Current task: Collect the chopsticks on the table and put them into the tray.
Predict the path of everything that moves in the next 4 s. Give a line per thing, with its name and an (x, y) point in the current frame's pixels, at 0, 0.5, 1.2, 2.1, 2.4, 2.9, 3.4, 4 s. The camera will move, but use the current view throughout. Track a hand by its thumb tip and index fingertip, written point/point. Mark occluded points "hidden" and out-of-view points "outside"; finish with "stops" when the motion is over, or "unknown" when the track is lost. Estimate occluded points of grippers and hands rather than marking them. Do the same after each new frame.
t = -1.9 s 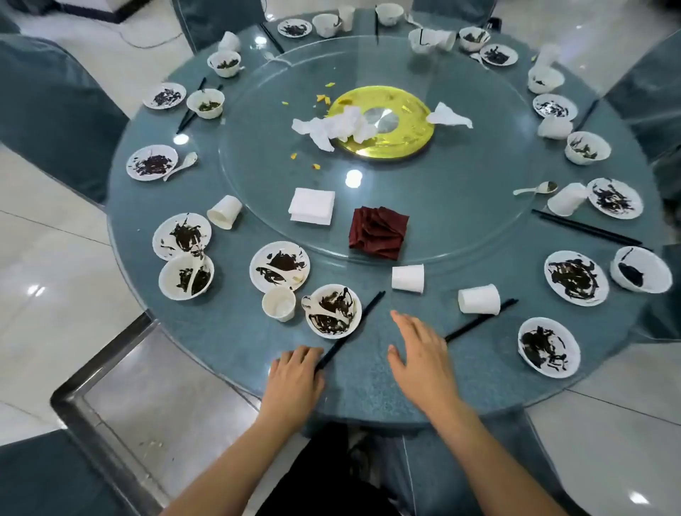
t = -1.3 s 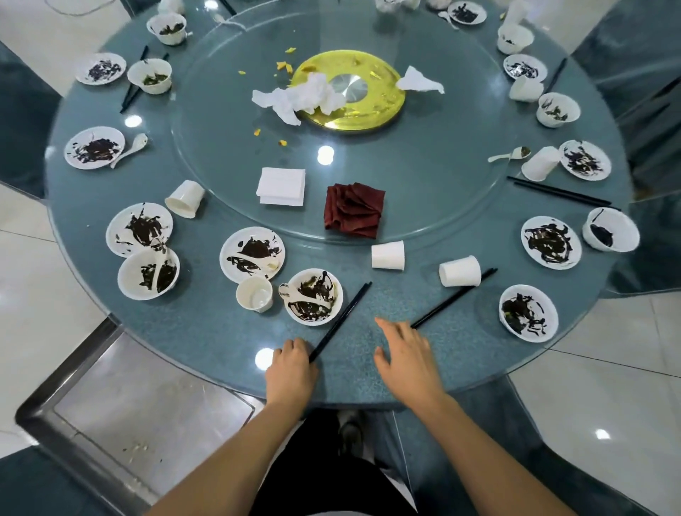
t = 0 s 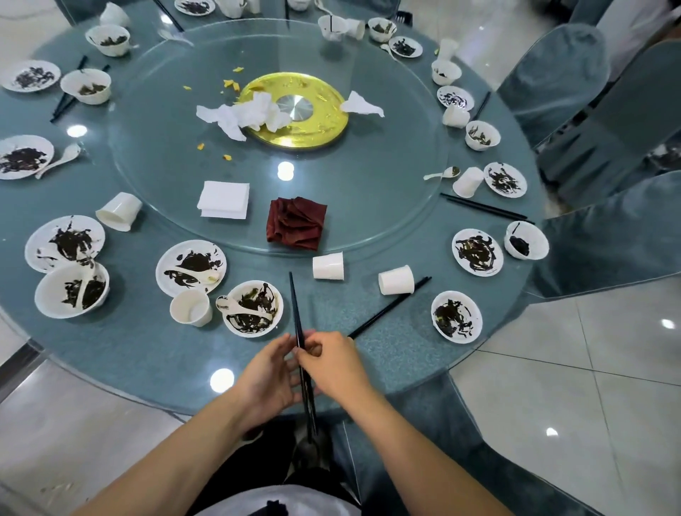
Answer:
black chopsticks: (302, 356) (292, 359) (289, 401) outside outside outside outside outside
black chopsticks: (389, 307) (387, 309) (397, 368) outside hidden hidden hidden hidden
left hand: (293, 337)/(312, 340) (287, 335)/(310, 336) (285, 377)/(308, 377) outside/(287, 508) outside outside outside outside
right hand: (295, 348)/(299, 351) (375, 309)/(395, 316) (380, 377)/(389, 387) outside outside outside outside outside

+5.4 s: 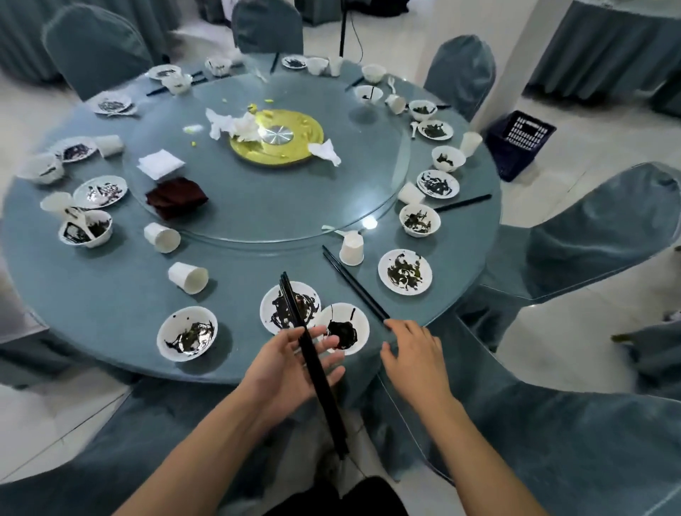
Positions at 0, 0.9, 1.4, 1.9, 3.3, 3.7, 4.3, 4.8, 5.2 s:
black chopsticks: (314, 365) (308, 313) (306, 330) (355, 335) outside outside outside (616, 226) (579, 209)
black chopsticks: (356, 285) (358, 291) (360, 286) (354, 332) hidden hidden hidden hidden hidden
left hand: (309, 332)/(329, 331) (301, 291)/(316, 292) (290, 306)/(312, 304) (347, 315)/(364, 313) (670, 362)/outside (666, 298)/(668, 295) (674, 237)/(669, 235) (605, 213)/(595, 211) (565, 199)/(560, 196)
right hand: (386, 342)/(388, 322) (374, 312)/(382, 309) (376, 311)/(382, 313) (375, 359)/(386, 364) outside outside/(673, 284) (672, 235)/(653, 219) (592, 198)/(575, 189) (526, 185)/(514, 182)

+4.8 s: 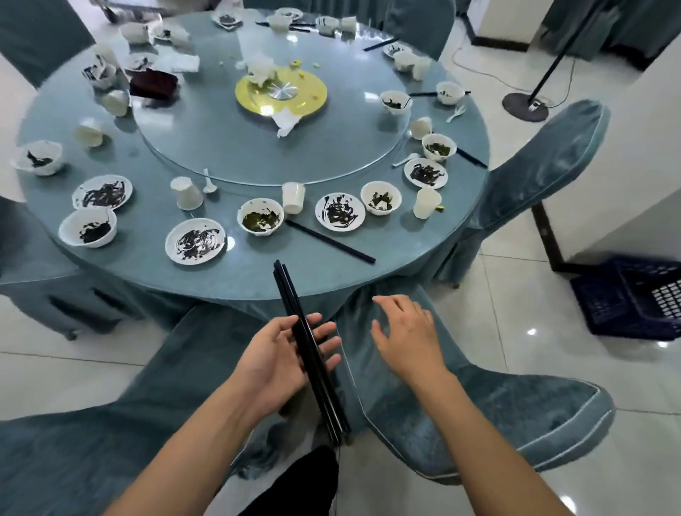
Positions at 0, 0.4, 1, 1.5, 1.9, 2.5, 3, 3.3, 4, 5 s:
black chopsticks: (310, 352) (328, 310) (329, 308) (323, 309) (366, 301) (495, 334) (644, 353) (649, 307) (629, 224) (514, 143)
black chopsticks: (330, 241) (330, 241) (330, 243) (345, 251) (378, 272) hidden hidden hidden hidden hidden
left hand: (301, 322)/(322, 321) (319, 285)/(336, 285) (318, 286)/(331, 284) (312, 286)/(327, 286) (363, 282)/(375, 280) (493, 317)/(507, 310) (642, 328)/(650, 323) (648, 286)/(652, 282) (622, 204)/(621, 201) (507, 131)/(504, 131)
right hand: (376, 322)/(377, 299) (376, 266)/(375, 256) (361, 260)/(366, 257) (370, 274)/(373, 275) (402, 316)/(409, 317) (560, 346)/(555, 335) outside outside (639, 214)/(628, 200) (489, 142)/(490, 142)

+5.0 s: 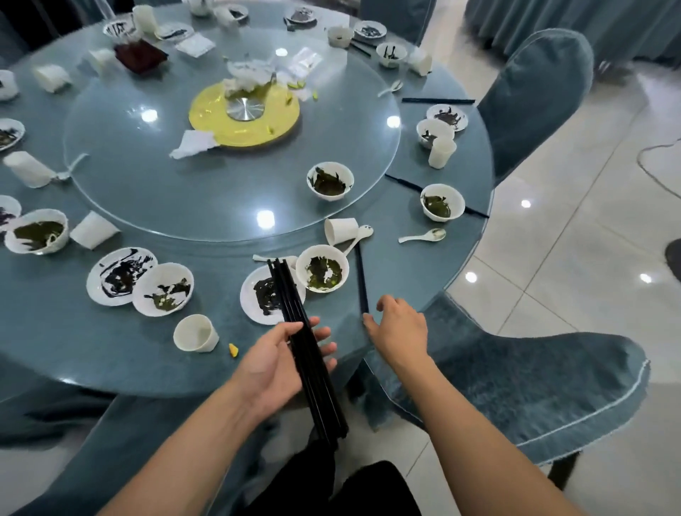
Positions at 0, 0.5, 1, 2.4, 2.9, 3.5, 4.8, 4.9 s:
black chopsticks: (308, 352) (307, 334) (331, 310) (612, 338) (563, 270) (543, 248) (567, 229) (579, 220)
black chopsticks: (361, 277) (369, 264) (400, 292) hidden hidden hidden hidden hidden
black chopsticks: (434, 196) (434, 196) (434, 196) (434, 196) (434, 196) (435, 196) (540, 217) (550, 223)
left hand: (306, 326)/(323, 321) (302, 309)/(317, 305) (326, 287)/(339, 283) (615, 315)/(606, 305) (552, 251)/(559, 245) (530, 232)/(527, 227) (554, 217)/(560, 208) (563, 212)/(567, 203)
right hand: (365, 312)/(380, 312) (380, 293)/(385, 296) (397, 297)/(403, 306) (641, 307)/(631, 294) (572, 239)/(563, 233) (478, 208)/(481, 202) (593, 225)/(601, 226) (614, 226)/(621, 227)

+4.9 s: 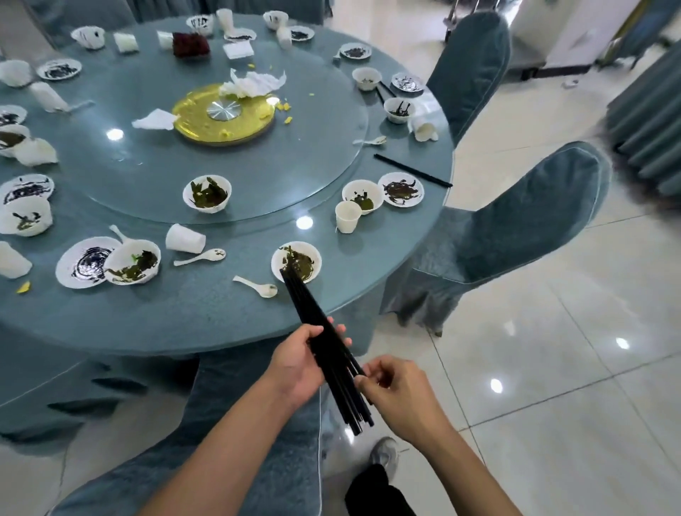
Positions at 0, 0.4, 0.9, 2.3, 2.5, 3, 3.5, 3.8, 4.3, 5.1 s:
black chopsticks: (326, 349) (409, 335) (475, 297) (425, 175) (421, 173) (425, 177) (446, 168) (476, 168) (561, 171) (584, 111)
black chopsticks: (413, 170) (413, 170) (413, 170) (408, 168) (407, 171) (416, 166) (439, 169) hidden hidden hidden
left hand: (325, 331)/(337, 324) (402, 316)/(411, 309) (469, 278)/(477, 272) (421, 165)/(422, 164) (419, 163)/(418, 164) (420, 166)/(420, 166) (441, 165)/(447, 158) (469, 167)/(474, 159) (557, 162)/(560, 156) (579, 103)/(582, 98)
right hand: (359, 380)/(366, 387) (436, 347)/(441, 349) (492, 299)/(497, 297) (434, 176)/(437, 172) (436, 180)/(438, 179) (441, 178)/(442, 180) (473, 180)/(477, 179) (505, 181)/(508, 179) (602, 158)/(594, 148) (605, 104)/(596, 94)

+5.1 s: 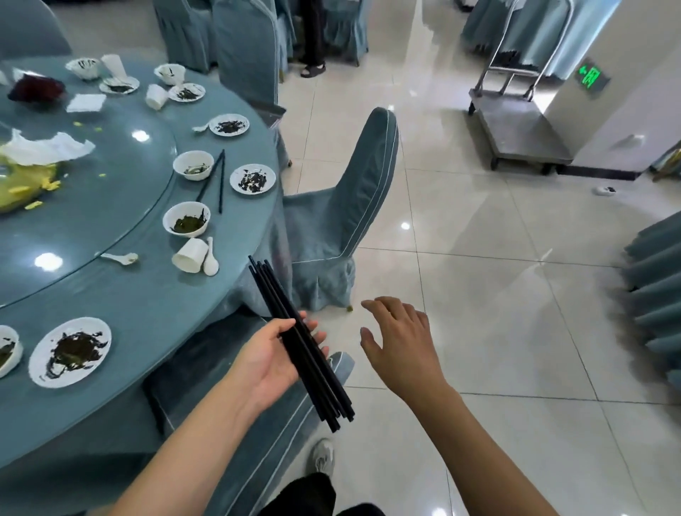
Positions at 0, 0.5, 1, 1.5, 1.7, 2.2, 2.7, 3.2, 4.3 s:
black chopsticks: (301, 342) (329, 258) (329, 220) (261, 200) (249, 198) (236, 202) (230, 209) (233, 221) (243, 217)
black chopsticks: (216, 181) (216, 181) (216, 181) (216, 181) (216, 181) (218, 178) (225, 191) (234, 211) (243, 197)
left hand: (300, 324)/(310, 316) (321, 243)/(329, 235) (317, 208)/(318, 203) (250, 191)/(251, 188) (236, 191)/(237, 188) (223, 197)/(222, 198) (216, 203)/(216, 204) (220, 214)/(220, 213) (234, 211)/(236, 205)
right hand: (368, 330)/(367, 306) (373, 239)/(366, 223) (351, 198)/(339, 188) (282, 186)/(267, 181) (259, 186)/(245, 181) (218, 199)/(200, 186) (225, 207)/(223, 204) (263, 226)/(259, 221) (254, 192)/(258, 191)

